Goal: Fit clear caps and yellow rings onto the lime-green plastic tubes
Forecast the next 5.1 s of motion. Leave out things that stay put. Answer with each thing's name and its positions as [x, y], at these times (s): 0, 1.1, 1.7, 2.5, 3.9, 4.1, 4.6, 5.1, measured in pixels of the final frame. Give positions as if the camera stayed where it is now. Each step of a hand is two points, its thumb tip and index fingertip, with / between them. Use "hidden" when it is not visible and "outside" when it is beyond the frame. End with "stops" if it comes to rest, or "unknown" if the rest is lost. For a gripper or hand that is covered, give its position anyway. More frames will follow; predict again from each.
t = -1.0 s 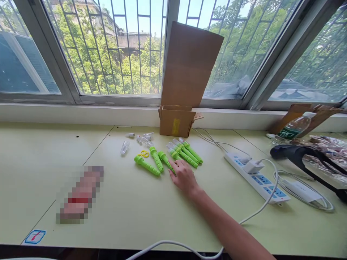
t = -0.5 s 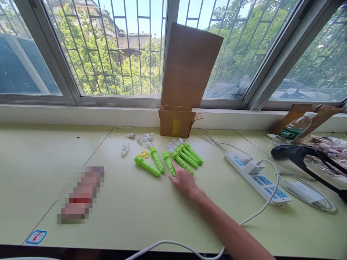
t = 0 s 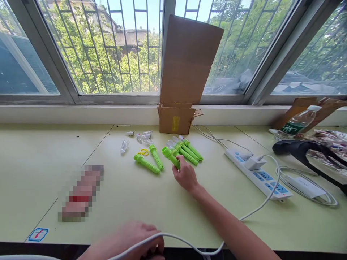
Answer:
small yellow ring: [144, 152] hidden hidden hidden [154, 156] [155, 158] [157, 157] [158, 155]
left hand: outside [152, 154]/[150, 152] [149, 155]/[149, 153] [150, 155]/[152, 154] [154, 158]/[153, 159] [156, 160]/[155, 160] [158, 161]/[158, 157] [158, 162]/[160, 153]
right hand: [175, 166]/[175, 160] [174, 168]/[173, 164] [173, 168]/[172, 164] [173, 168]/[170, 163] [173, 170]/[168, 162] stops

